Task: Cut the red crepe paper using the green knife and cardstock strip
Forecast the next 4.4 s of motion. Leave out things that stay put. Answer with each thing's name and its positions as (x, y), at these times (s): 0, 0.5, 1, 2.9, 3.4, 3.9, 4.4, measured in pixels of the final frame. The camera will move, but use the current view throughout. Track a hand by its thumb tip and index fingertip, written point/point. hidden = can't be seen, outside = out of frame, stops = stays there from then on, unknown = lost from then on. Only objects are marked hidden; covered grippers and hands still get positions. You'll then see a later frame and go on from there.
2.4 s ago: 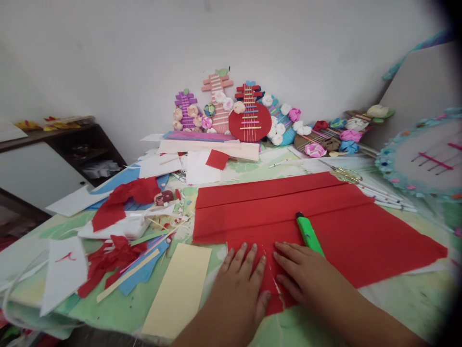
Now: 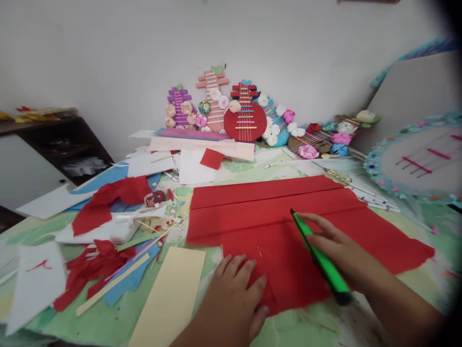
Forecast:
green utility knife: (319, 255) (343, 228) (339, 248) (384, 289) (367, 266) (365, 274) (341, 277)
left hand: (268, 307)/(265, 279) (270, 314)/(270, 281) (270, 315)/(265, 280) (268, 317)/(264, 276) (263, 322)/(262, 278) (268, 322)/(264, 279) (267, 322)/(263, 281)
right hand: (307, 233)/(298, 217) (400, 243)/(337, 243) (312, 234)/(297, 229) (340, 275)/(331, 276) (339, 272)/(327, 248) (309, 251)/(303, 241) (281, 265)/(283, 262)

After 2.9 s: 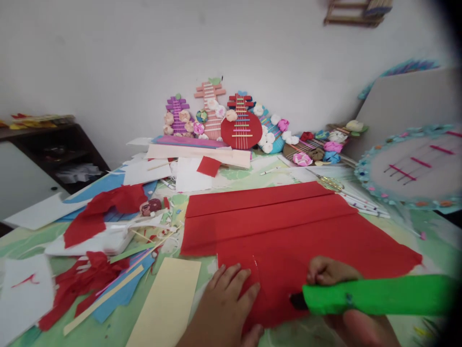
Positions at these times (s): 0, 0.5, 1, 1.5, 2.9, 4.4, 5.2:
green utility knife: (372, 297) (354, 273) (355, 280) (335, 285) (330, 314) (292, 315) (296, 314)
right hand: (332, 283)/(325, 285) (331, 281)/(320, 256) (303, 259)/(298, 249) (277, 274)/(279, 271) (272, 286)/(271, 286) (274, 282)/(257, 262) (277, 283)/(259, 262)

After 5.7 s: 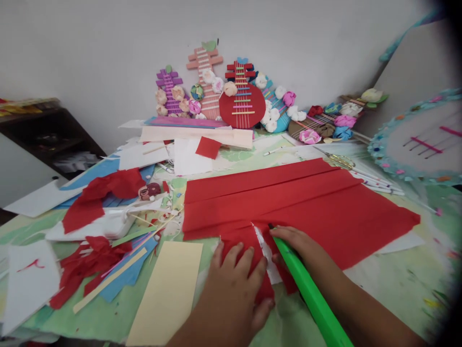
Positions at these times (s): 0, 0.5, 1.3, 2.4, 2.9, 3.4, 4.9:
green utility knife: (309, 289) hidden hidden (246, 235) (310, 222) (371, 209) (324, 261)
large red crepe paper sheet: (293, 216) (297, 222) (302, 225) (302, 224) (302, 224) (302, 224) (306, 221)
left hand: (274, 301)/(266, 264) (267, 287)/(257, 253) (267, 295)/(258, 260) (269, 308)/(260, 268) (260, 318)/(252, 279) (262, 302)/(261, 284) (240, 216)/(239, 206)

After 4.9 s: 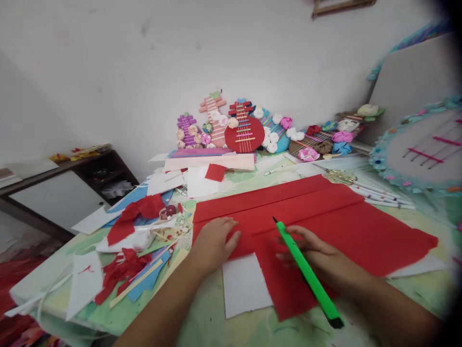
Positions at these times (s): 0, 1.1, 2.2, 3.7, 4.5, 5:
green utility knife: (306, 272) (327, 282) (312, 281) (302, 275) (291, 260) (291, 260)
large red crepe paper sheet: (303, 236) (312, 244) (308, 238) (298, 235) (296, 232) (293, 232)
left hand: (236, 231)/(237, 222) (240, 233)/(238, 237) (242, 239)/(247, 234) (231, 238)/(233, 227) (244, 256)/(249, 237) (245, 257)/(250, 238)
right hand: (296, 246)/(287, 229) (289, 251)/(283, 245) (270, 246)/(270, 252) (267, 247)/(269, 252) (258, 238)/(264, 243) (258, 241)/(263, 245)

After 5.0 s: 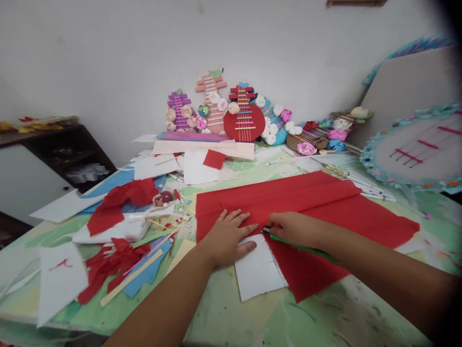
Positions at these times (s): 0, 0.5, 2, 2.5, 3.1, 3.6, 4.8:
green utility knife: (302, 246) (303, 247) (286, 236) (302, 264) (316, 267) (358, 284) (353, 280)
large red crepe paper sheet: (300, 220) (299, 219) (323, 225) (323, 225) (323, 225) (306, 222) (304, 223)
left hand: (255, 244)/(257, 226) (256, 246)/(258, 224) (272, 199)/(287, 205) (303, 236)/(304, 234) (297, 234)/(294, 230) (253, 220)/(250, 210) (253, 224)/(249, 212)
right hand: (268, 228)/(272, 232) (270, 228)/(272, 230) (290, 229)/(284, 247) (301, 235)/(290, 265) (315, 228)/(300, 241) (320, 249)/(304, 241) (311, 252)/(297, 246)

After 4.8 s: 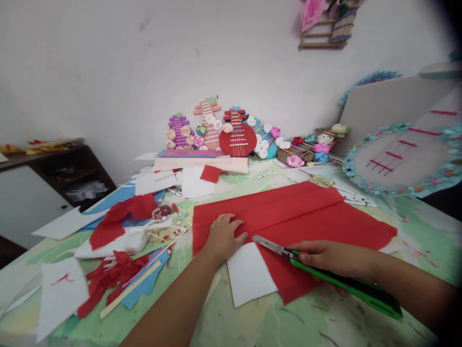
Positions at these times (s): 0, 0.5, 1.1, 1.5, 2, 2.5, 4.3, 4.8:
green utility knife: (332, 278) (325, 271) (327, 264) (323, 260) (318, 253) (318, 251) stops
right hand: (295, 254)/(285, 251) (293, 250)/(284, 248) (295, 245)/(287, 245) (292, 243)/(284, 246) (290, 240)/(282, 243) (291, 240)/(282, 240) (292, 237)/(283, 238) (301, 257)/(298, 247)

